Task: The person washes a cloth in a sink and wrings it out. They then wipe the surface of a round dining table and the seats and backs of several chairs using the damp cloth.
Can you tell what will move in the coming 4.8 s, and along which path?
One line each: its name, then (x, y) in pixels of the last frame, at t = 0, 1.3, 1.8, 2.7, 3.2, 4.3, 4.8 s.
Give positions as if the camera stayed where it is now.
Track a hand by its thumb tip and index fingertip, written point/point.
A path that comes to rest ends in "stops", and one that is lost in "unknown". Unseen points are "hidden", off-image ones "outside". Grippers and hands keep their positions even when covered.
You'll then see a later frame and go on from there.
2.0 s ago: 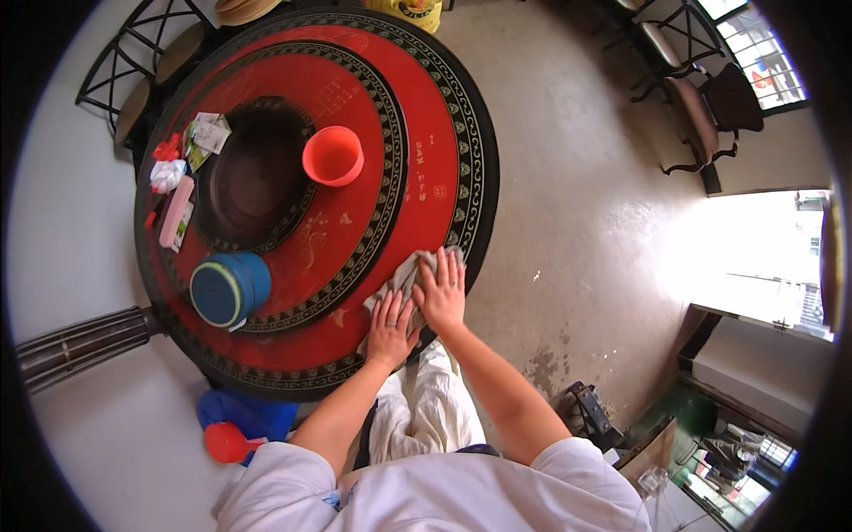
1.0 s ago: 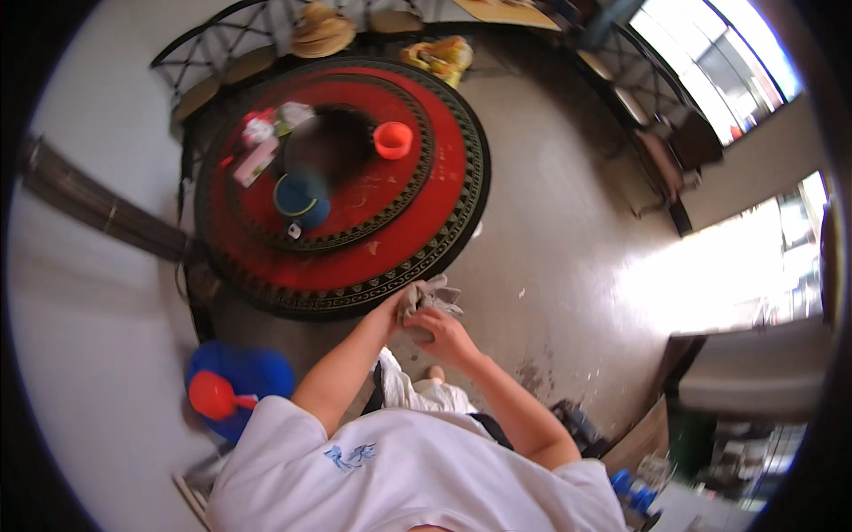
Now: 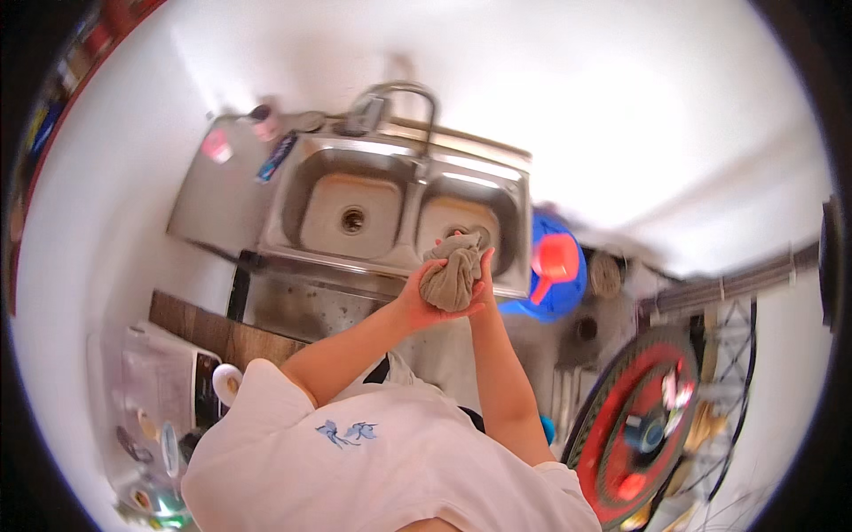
grey-brown cloth: (454, 270) (361, 172) (360, 165) (344, 171) (350, 178) (356, 184) (352, 191)
left hand: (441, 263)/(465, 263) (372, 168)/(364, 167) (366, 157)/(366, 163) (316, 180)/(326, 189) (313, 183)/(313, 189) (347, 184)/(352, 181) (351, 183)/(361, 183)
right hand: (497, 248)/(455, 236) (421, 183)/(419, 177) (405, 177)/(405, 166) (354, 150)/(349, 151) (369, 149)/(372, 143) (358, 175)/(358, 173) (346, 187)/(356, 188)

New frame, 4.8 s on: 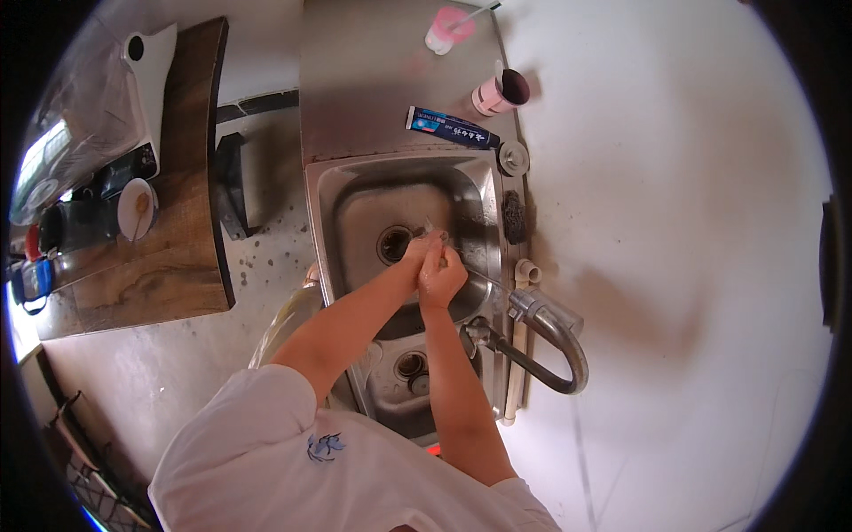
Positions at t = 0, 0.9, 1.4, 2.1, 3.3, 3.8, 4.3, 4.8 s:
grey-brown cloth: (435, 243) (437, 261) (438, 254) (462, 256) (442, 240) (444, 242) (442, 264) (440, 260)
left hand: (446, 237)/(449, 245) (438, 226)/(451, 236) (446, 245)/(449, 248) (435, 249)/(429, 231) (448, 215)/(430, 208) (438, 233)/(437, 199) (407, 212)/(402, 200) (395, 258)/(388, 233)
right hand: (437, 242)/(440, 248) (421, 273)/(437, 252) (446, 238)/(448, 245) (463, 258)/(482, 244) (467, 260)/(473, 255) (419, 275)/(449, 253) (499, 270)/(502, 267) (519, 267)/(512, 258)

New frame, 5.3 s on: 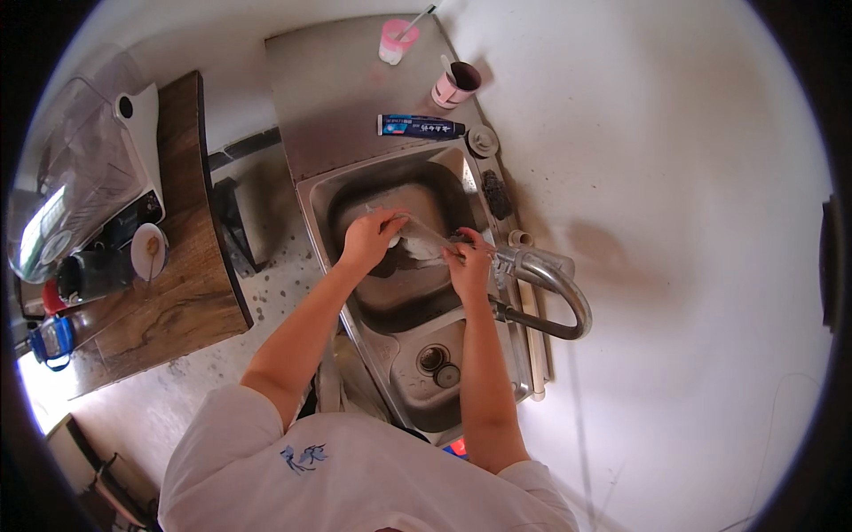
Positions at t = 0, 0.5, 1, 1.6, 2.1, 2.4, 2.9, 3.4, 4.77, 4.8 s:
grey-brown cloth: (418, 246) (436, 246) (444, 250) (439, 248) (436, 265) (428, 253) (422, 267) (416, 244) (446, 266) (445, 265)
left hand: (403, 224)/(404, 214) (445, 224)/(452, 204) (430, 232)/(435, 240) (434, 230)/(437, 239) (441, 271)/(435, 265) (417, 235)/(413, 224) (423, 230)/(414, 241) (425, 232)/(428, 236) (437, 230)/(442, 249) (436, 231)/(442, 250)
right hand: (443, 252)/(449, 245) (433, 250)/(432, 241) (456, 252)/(463, 231) (455, 221)/(456, 245) (466, 226)/(435, 233) (430, 233)/(436, 234) (405, 256)/(417, 259) (424, 234)/(422, 247) (469, 269)/(477, 246) (472, 262)/(480, 241)

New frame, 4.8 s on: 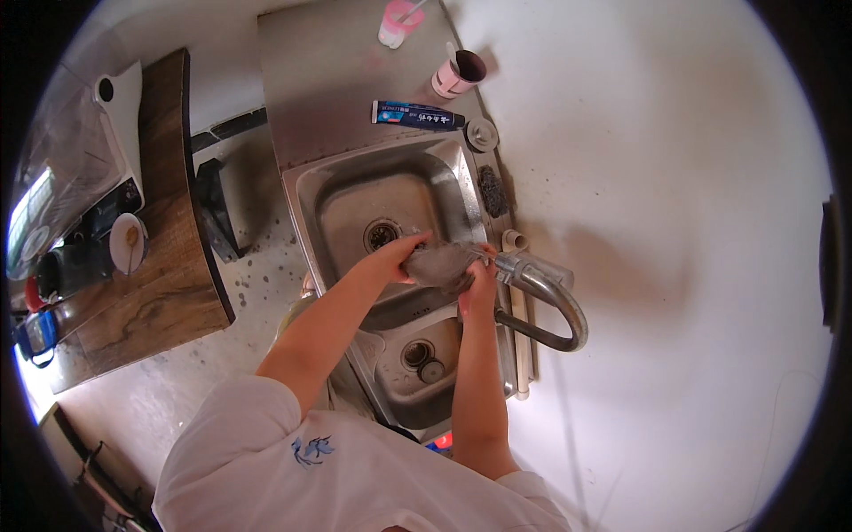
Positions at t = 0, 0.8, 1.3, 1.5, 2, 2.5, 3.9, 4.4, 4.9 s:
grey-brown cloth: (439, 265) (447, 261) (436, 254) (430, 251) (455, 260) (444, 268) (432, 285) (430, 336) (411, 262)
left hand: (432, 228)/(436, 247) (450, 245)/(463, 255) (452, 282)/(444, 272) (443, 270)/(428, 261) (457, 238)/(477, 260) (457, 293)/(448, 287) (440, 276)/(446, 286) (449, 341)/(447, 330) (432, 279)/(419, 264)
right hand: (468, 263)/(478, 242) (473, 221)/(461, 219) (440, 218)/(442, 226) (436, 219)/(439, 228) (486, 231)/(471, 229) (445, 227)/(446, 236) (484, 267)/(447, 247) (466, 272)/(448, 294) (431, 217)/(425, 235)

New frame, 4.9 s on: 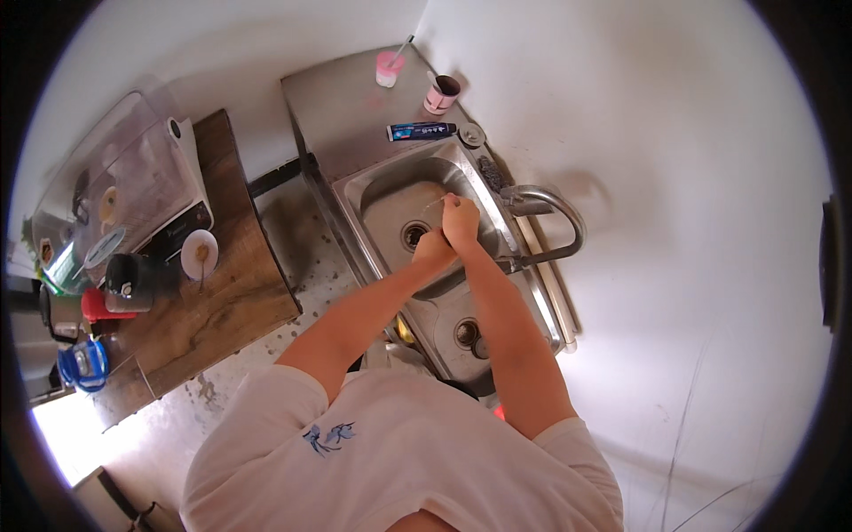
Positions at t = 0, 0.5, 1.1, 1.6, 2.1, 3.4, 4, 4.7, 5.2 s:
grey-brown cloth: (442, 234) (459, 272) (437, 500) outside outside outside outside outside outside
left hand: (462, 244)/(449, 238) (466, 288)/(454, 271) (452, 503)/(452, 496) outside outside outside outside outside outside
right hand: (447, 193)/(447, 210) (476, 242)/(466, 249) (424, 519)/(432, 516) outside outside outside outside outside outside

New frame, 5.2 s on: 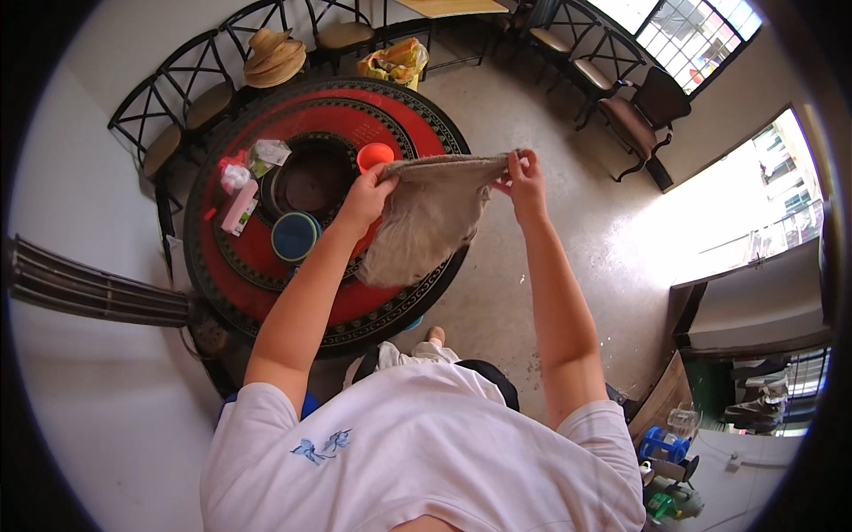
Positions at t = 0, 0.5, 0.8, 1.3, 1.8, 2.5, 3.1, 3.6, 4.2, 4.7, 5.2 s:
grey-brown cloth: (429, 215) (410, 248) (400, 280) (405, 266) (433, 162) (438, 177) (441, 246) (443, 180) (434, 156) (407, 128) (380, 112)
left hand: (399, 178)/(407, 170) (369, 299)/(373, 301) (369, 321)/(367, 325) (413, 308)/(409, 278) (455, 185)/(435, 165) (459, 199)/(435, 182) (452, 282)/(443, 252) (461, 204)/(434, 182) (460, 170)/(429, 161) (426, 133)/(399, 134) (397, 114)/(372, 119)
right hand: (509, 152)/(509, 151) (443, 264)/(455, 255) (440, 304)/(438, 300) (412, 278)/(426, 259) (428, 161)/(423, 141) (432, 173)/(428, 157) (446, 254)/(440, 235) (439, 182)/(428, 167) (428, 157)/(413, 151) (397, 129)/(383, 127) (370, 117)/(357, 119)

